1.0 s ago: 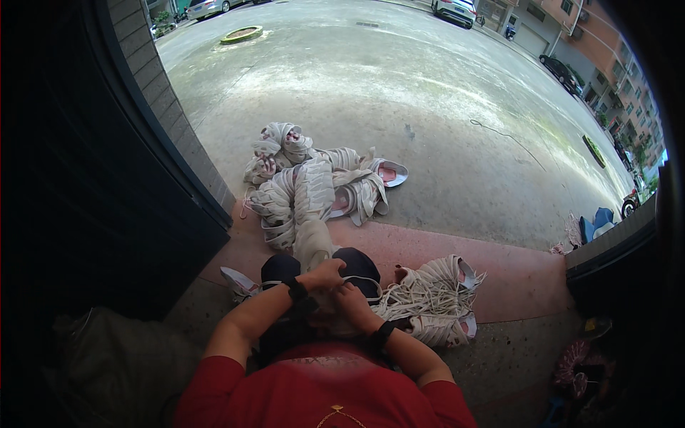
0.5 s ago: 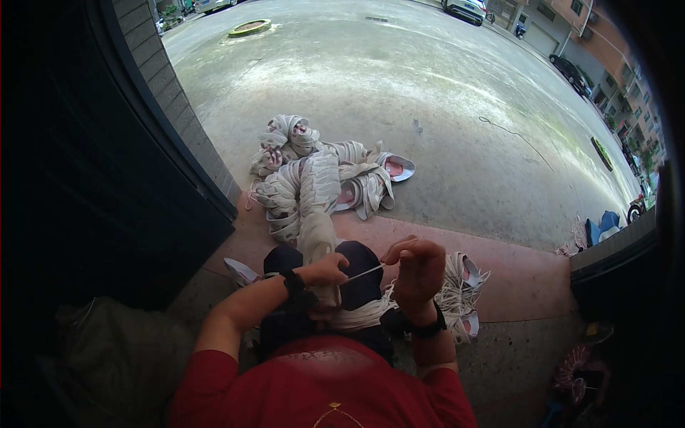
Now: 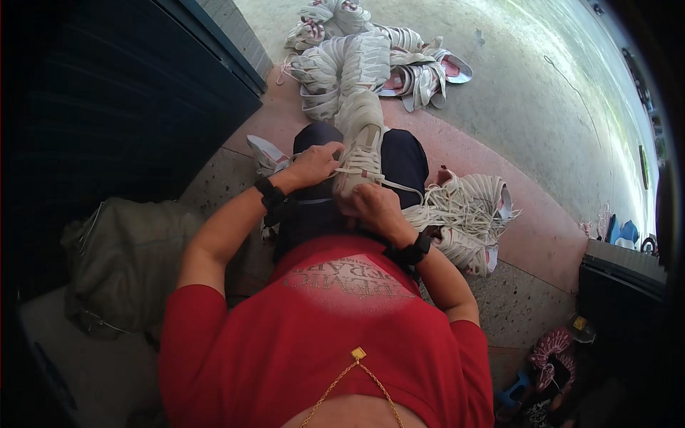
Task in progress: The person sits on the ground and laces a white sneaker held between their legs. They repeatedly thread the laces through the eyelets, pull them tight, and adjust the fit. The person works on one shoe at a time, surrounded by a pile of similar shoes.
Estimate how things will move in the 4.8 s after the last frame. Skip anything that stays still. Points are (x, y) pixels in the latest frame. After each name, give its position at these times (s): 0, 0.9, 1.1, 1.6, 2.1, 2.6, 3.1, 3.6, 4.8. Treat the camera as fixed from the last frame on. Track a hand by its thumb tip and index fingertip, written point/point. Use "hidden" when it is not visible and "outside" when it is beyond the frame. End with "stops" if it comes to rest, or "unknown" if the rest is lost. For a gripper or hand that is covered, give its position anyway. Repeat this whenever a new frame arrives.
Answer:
flat white shoelace: (364, 173) (421, 154) (421, 147) (368, 168) (364, 175) (363, 169) (363, 170) (377, 175) (362, 167)
left hand: (337, 161)/(342, 148) (367, 170)/(374, 161) (385, 177)/(394, 178) (274, 97)/(280, 108) (330, 174)/(328, 174) (336, 176)/(335, 175) (342, 181)/(340, 172) (362, 179)/(363, 174) (336, 164)/(342, 148)
right hand: (357, 194)/(359, 192) (565, 133)/(560, 157) (526, 113)/(514, 126) (548, 175)/(544, 179) (395, 190)/(393, 190) (382, 184)/(383, 182) (380, 189)/(386, 185) (381, 193)/(379, 184) (344, 185)/(350, 183)

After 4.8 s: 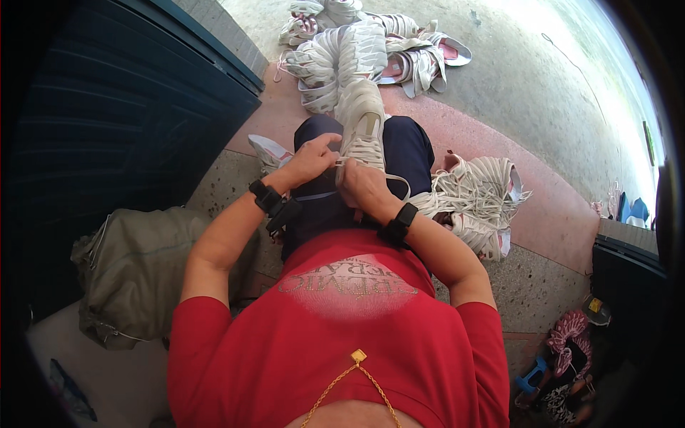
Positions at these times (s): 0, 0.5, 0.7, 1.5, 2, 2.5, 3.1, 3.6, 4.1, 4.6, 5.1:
white sneaker upper with pink lining: (362, 153) (364, 163) (363, 164) (363, 169) (364, 161) (362, 163) (363, 162) (363, 145) (365, 150) stops
flat white shoelace: (363, 158) (406, 176) (402, 168) (377, 150) (371, 164) (362, 162) (363, 159) (363, 144) (368, 143) stops
unlaced white and pink sneaker upper: (271, 153) (271, 153) (271, 153) (271, 153) (271, 153) (271, 153) (271, 153) (271, 153) (271, 153) (275, 173) (301, 190)
left hand: (336, 158)/(341, 140) (377, 170)/(370, 166) (380, 165)/(377, 161) (381, 170)/(388, 172) (306, 65)/(318, 68) (334, 173)/(333, 172) (343, 174)/(338, 174) (339, 151)/(340, 147) (358, 147)/(357, 142) (236, 134)/(237, 137) (292, 193)/(287, 193)
right hand: (346, 178)/(353, 176) (470, 187)/(461, 193) (446, 170)/(440, 181) (423, 126)/(417, 138) (437, 137)/(432, 162) (395, 180)/(393, 178) (385, 178)/(389, 176) (392, 159)/(390, 154) (382, 150)/(383, 144) (430, 135)/(434, 129) (416, 128)/(417, 121)

